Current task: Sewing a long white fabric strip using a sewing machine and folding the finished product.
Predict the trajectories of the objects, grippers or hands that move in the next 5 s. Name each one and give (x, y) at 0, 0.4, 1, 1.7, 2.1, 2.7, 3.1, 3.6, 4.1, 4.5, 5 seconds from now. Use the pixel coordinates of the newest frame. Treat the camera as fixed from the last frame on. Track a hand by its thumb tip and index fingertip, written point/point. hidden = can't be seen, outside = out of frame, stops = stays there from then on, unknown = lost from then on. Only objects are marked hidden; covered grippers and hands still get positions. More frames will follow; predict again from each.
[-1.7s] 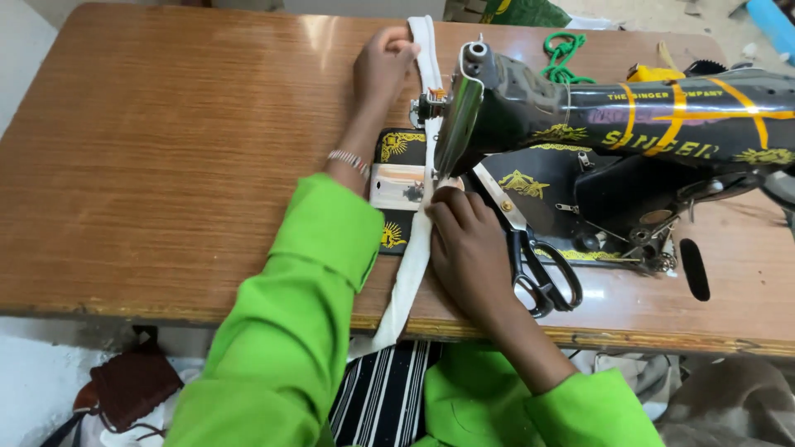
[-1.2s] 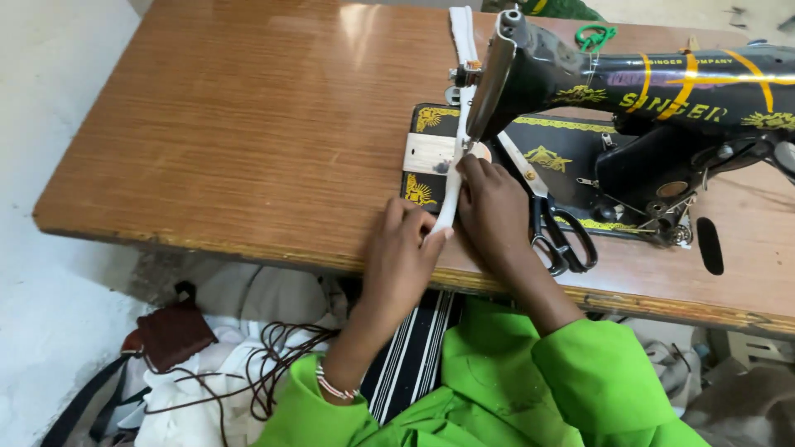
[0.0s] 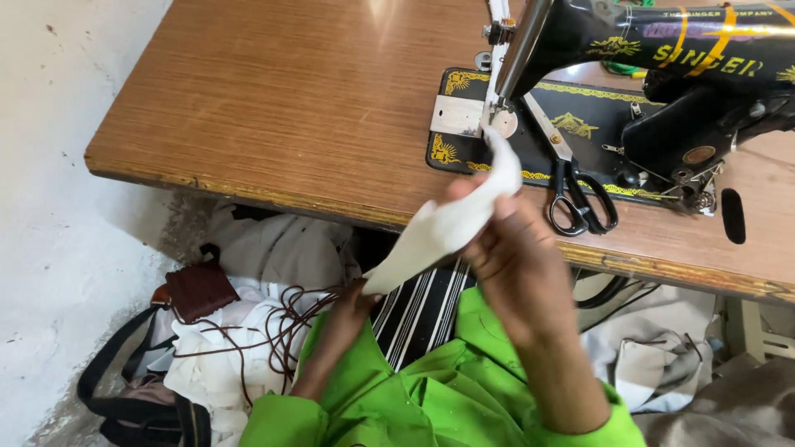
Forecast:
long white fabric strip: (453, 223) (436, 258) (452, 305) (453, 305) (440, 285) (446, 311) (456, 319) (414, 295) (460, 344) (494, 395) (452, 320)
brown cord: (292, 325) (519, 149) (475, 260) (472, 281) (451, 299) (456, 325) (472, 329) (479, 329) (424, 295) (409, 350) (595, 321)
left hand: (380, 299)/(373, 284) (248, 273)/(271, 266) (396, 320)/(394, 304) (426, 329)/(437, 317) (424, 319)/(438, 303) (442, 356)/(461, 349) (449, 356)/(439, 371) (390, 328)/(410, 309) (436, 421)/(446, 444) (343, 385)/(358, 358) (107, 362)/(120, 357)
right hand: (500, 200)/(474, 178) (583, 193)/(550, 166) (453, 309)/(446, 294) (442, 353)/(448, 326) (439, 379)/(417, 366) (443, 415)/(420, 411) (459, 421)/(431, 407) (470, 411)/(447, 414) (432, 369)/(415, 359) (599, 344)/(586, 374) (757, 266)/(770, 276)

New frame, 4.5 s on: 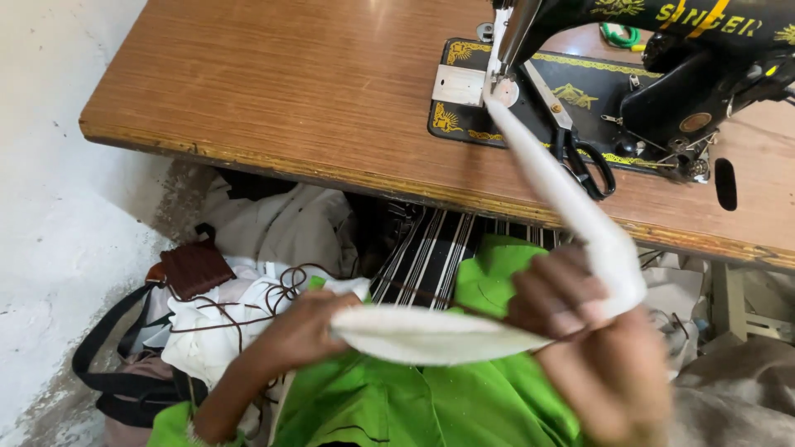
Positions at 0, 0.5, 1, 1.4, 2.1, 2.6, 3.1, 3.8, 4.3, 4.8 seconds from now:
long white fabric strip: (497, 338) (455, 274) (434, 372) (465, 319) (449, 323) (449, 334) (469, 273) (460, 279) (467, 263) (478, 198)
brown cord: (416, 292) (588, 257) (405, 327) (248, 332) (246, 334) (246, 334) (409, 309) (260, 298) (256, 289) (394, 296)
left hand: (347, 343)/(361, 319) (109, 325)/(121, 322) (45, 407)/(65, 372) (445, 319)/(440, 314) (455, 335)/(444, 312) (447, 290)/(448, 284) (475, 176)/(472, 177) (462, 292)/(464, 275) (446, 301)/(453, 291) (490, 26)/(486, 46)
right hand: (604, 259)/(591, 290) (754, 193)/(765, 204) (522, 270)/(515, 284) (463, 325)/(437, 319) (494, 331)/(483, 317) (459, 315)/(451, 311) (465, 319)/(474, 325) (456, 323)/(454, 328) (465, 316)/(465, 309) (463, 301)/(465, 292)

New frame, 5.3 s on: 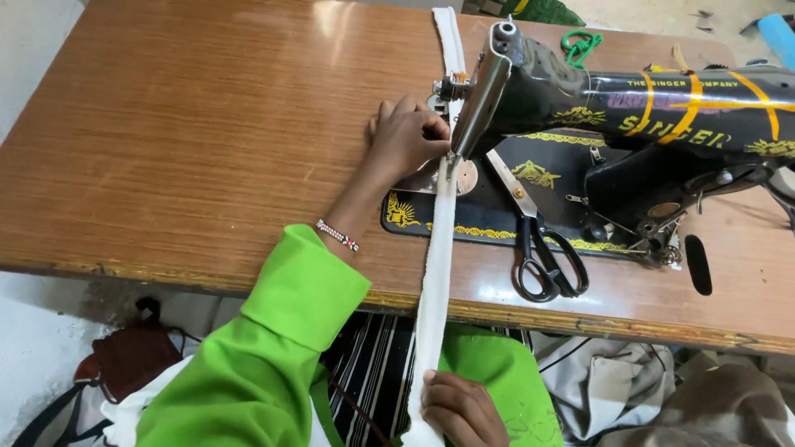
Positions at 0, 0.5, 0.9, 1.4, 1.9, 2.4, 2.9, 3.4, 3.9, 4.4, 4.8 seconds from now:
long white fabric strip: (436, 273) (434, 257) (430, 252) (432, 243) (436, 224) (435, 217) (438, 205) (438, 204) (437, 206) (429, 268) (425, 321)
brown cord: (360, 412) (364, 386) (367, 363) outside stops
left hand: (450, 144)/(448, 143) (454, 112)/(441, 103) (449, 143)/(446, 137) (460, 107)/(455, 89) (451, 75)/(442, 77) (450, 49)/(439, 50) (443, 32)/(435, 35) (439, 20)/(433, 25) (428, 53)/(423, 43) (437, 291)/(413, 282) (407, 387)/(406, 397)
right hand: (423, 421)/(420, 414) (421, 397)/(418, 377) (420, 365)/(418, 348) (429, 312)/(425, 304) (437, 258)/(428, 244) (442, 223)/(435, 211) (448, 211)/(438, 192) (451, 201)/(446, 183) (448, 201)/(445, 183) (448, 315)/(454, 284) (434, 362)/(418, 342)

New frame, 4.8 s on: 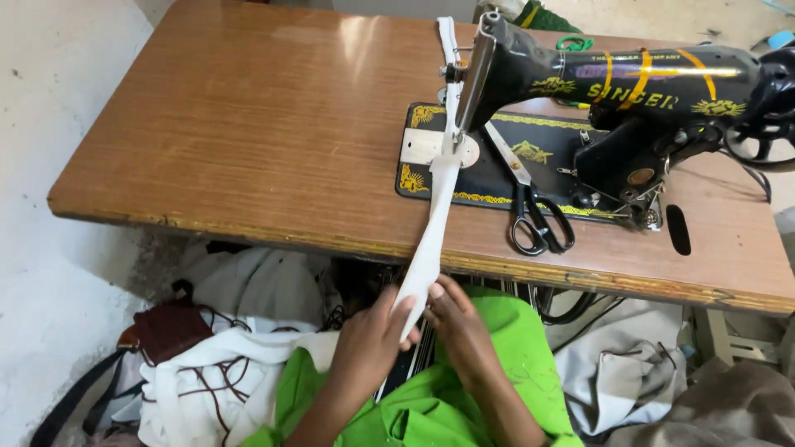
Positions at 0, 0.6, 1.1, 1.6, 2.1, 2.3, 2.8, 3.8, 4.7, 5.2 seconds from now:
long white fabric strip: (429, 255) (391, 301) (405, 321) (416, 330) (401, 343) (422, 345) (421, 338) (439, 250) (445, 218) (437, 193)
brown cord: (217, 385) (217, 385) (217, 385) (217, 385) (217, 385) (217, 385) (217, 385) (371, 347) (228, 350) (228, 350)
left hand: (411, 303)/(411, 318) (353, 371)/(339, 369) (384, 385)/(396, 356) (413, 406)/(388, 379) (406, 429)/(379, 405) outside/(408, 438) (425, 384)/(408, 347) (454, 94)/(445, 109) (462, 99)/(452, 107) (445, 89)/(455, 72)
right hand: (435, 288)/(423, 278) (390, 351)/(372, 335) (415, 379)/(399, 357) (430, 394)/(414, 393) (461, 388)/(457, 381) (428, 402)/(413, 380) (418, 410)/(411, 418) (429, 377)/(427, 385) (419, 361)/(430, 359) (432, 310)/(431, 320)

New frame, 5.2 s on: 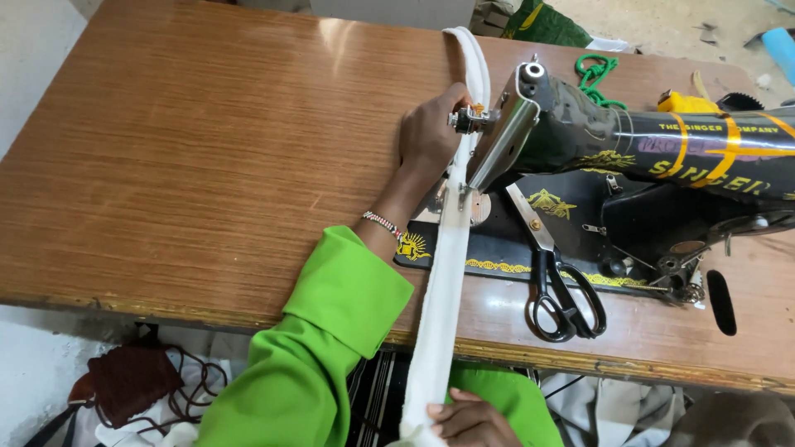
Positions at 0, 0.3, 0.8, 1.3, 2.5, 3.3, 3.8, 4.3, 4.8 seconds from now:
long white fabric strip: (446, 273) (446, 262) (451, 248) (453, 227) (443, 221) (441, 316) (405, 365) outside outside
left hand: (451, 130)/(464, 110) (466, 98)/(461, 93) (466, 69)/(458, 63) (452, 37)/(450, 36) outside (447, 335)/(421, 321) outside outside outside
right hand: (445, 446)/outside (460, 426)/(455, 412) (461, 352)/(458, 350) (460, 283)/(458, 283) (464, 225)/(458, 215) (470, 281)/(473, 250) outside/(447, 434) outside outside

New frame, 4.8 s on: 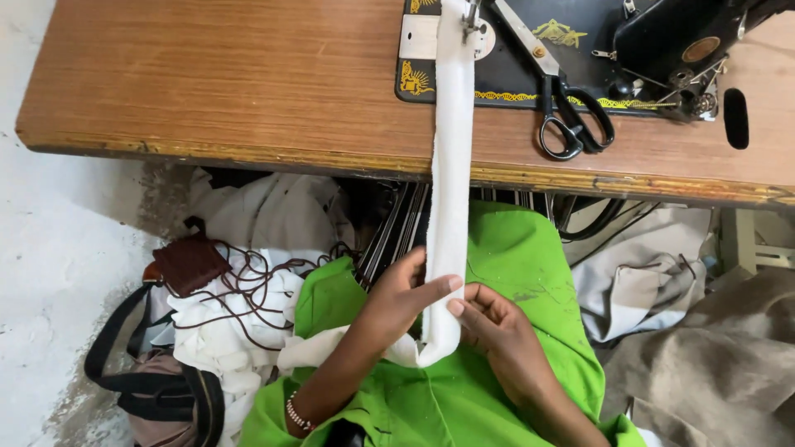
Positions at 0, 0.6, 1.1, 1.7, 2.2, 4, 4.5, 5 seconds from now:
long white fabric strip: (447, 236) (443, 203) (444, 159) (448, 132) (449, 98) (451, 5) (448, 12) (448, 33)
brown cord: (255, 292) (255, 292) (382, 259) (381, 221) (237, 155) hidden hidden hidden
left hand: (459, 280)/(456, 261) (427, 276)/(424, 253) outside/(428, 11) outside outside unknown
right hand: (453, 305)/(444, 303) (445, 289)/(447, 283) (440, 270)/(440, 262) (449, 228)/(446, 227) (459, 164)/(453, 168) (471, 35)/(457, 31) (472, 36)/(458, 21) (476, 31)/(460, 23)

